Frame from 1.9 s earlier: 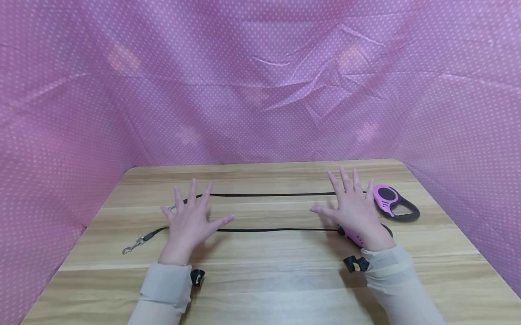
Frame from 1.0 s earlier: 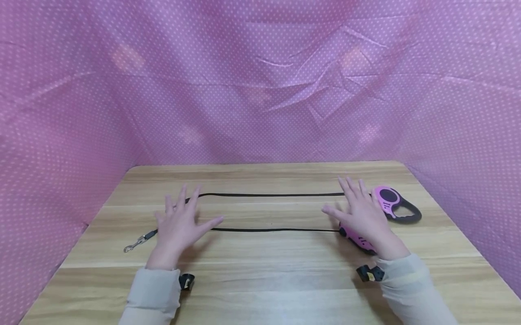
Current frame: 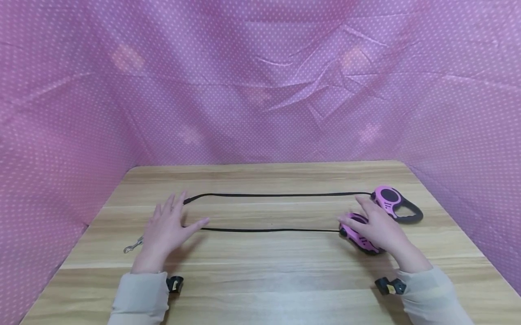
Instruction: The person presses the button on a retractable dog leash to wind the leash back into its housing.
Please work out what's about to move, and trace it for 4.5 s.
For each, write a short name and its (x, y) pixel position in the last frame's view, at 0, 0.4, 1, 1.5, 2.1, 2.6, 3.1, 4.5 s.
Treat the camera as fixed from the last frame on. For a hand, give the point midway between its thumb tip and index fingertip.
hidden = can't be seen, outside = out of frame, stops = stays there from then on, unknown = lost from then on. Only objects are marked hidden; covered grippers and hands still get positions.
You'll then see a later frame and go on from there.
left hand: (192, 203) (186, 204) (177, 204) (164, 209) (152, 222) (146, 228) (143, 235) (142, 224)
right hand: (345, 206) (348, 212) (357, 220) (355, 228) (359, 230) (361, 230) (362, 236) (360, 253)

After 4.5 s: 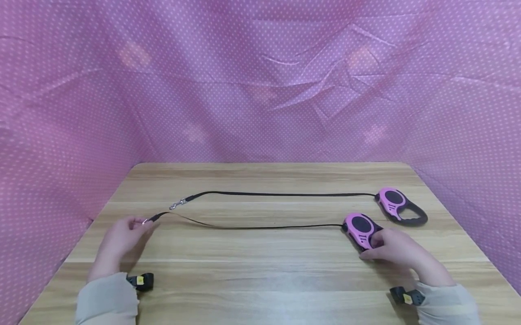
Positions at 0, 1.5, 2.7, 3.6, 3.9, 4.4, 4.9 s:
pink and black retractable dog leash: (363, 231) (372, 217) (374, 213) (371, 214) (369, 214) (368, 216) (365, 216)
left hand: (146, 221) (140, 208) (139, 205) (140, 204) (141, 204) (144, 204) (146, 204)
right hand: (363, 255) (368, 231) (370, 229) (367, 232) (366, 232) stops

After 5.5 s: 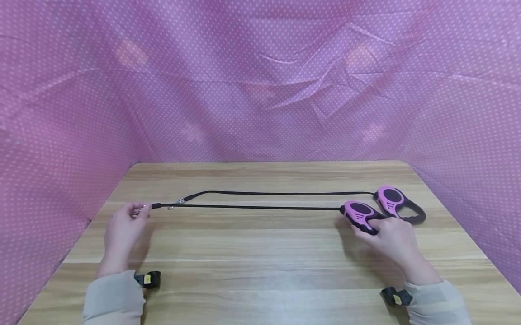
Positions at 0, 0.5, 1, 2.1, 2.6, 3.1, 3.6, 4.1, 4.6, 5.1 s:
pink and black retractable dog leash: (363, 216) (361, 216) (359, 216) (356, 218) (354, 218) (353, 218) (352, 219) (351, 220) stops
left hand: (144, 204) (146, 204) (151, 203) (163, 202) (167, 202) (170, 203) (174, 204) (177, 204) stops

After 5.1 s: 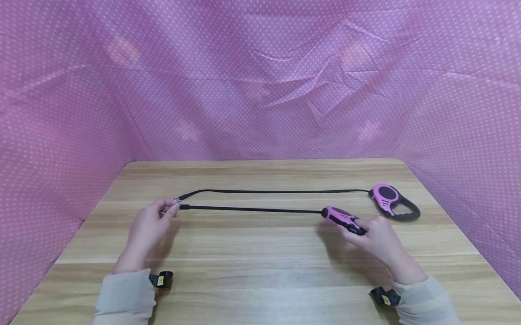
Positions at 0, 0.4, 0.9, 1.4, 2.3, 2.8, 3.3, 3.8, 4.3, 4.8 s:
pink and black retractable dog leash: (344, 219) (343, 220) (341, 221) (338, 222) (337, 221) (333, 219) (330, 218) (328, 219) (325, 219) (322, 218)
left hand: (175, 204) (177, 206) (177, 206) (179, 205) (188, 204) (191, 205) (194, 204) (197, 204) (201, 204) (204, 203)
right hand: (345, 234) (343, 234) (340, 235) (338, 235) (340, 231) (337, 228) (335, 229) (332, 228) (331, 228) (325, 228)

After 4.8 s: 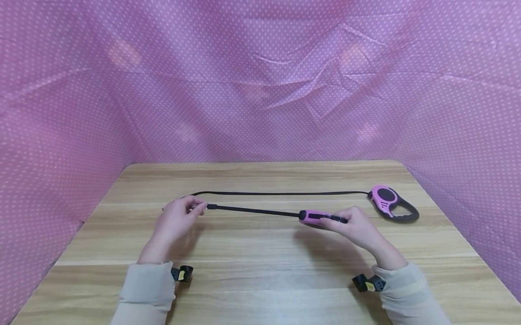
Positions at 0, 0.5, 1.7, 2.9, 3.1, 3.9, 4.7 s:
pink and black retractable dog leash: (320, 218) (317, 218) (307, 217) (303, 216) (303, 216) (300, 216) (296, 217)
left hand: (203, 203) (206, 204) (211, 204) (220, 203) (222, 205) (223, 205) (227, 207)
right hand: (323, 229) (322, 228) (311, 227) (307, 226) (307, 227) (304, 227) (299, 228)

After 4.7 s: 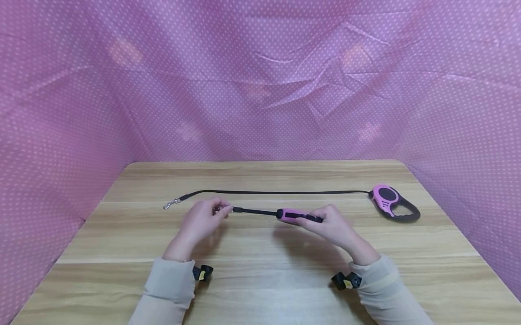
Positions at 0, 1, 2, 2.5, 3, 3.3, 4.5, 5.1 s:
pink and black retractable dog leash: (297, 217) (294, 220) (292, 221) (291, 221) (290, 221) (290, 222) stops
left hand: (229, 207) (234, 210) (241, 213) (244, 214) (247, 216) (250, 218) (253, 221) (253, 222)
right hand: (300, 228) (297, 231) (296, 232) (295, 233) (291, 232) (291, 232) stops

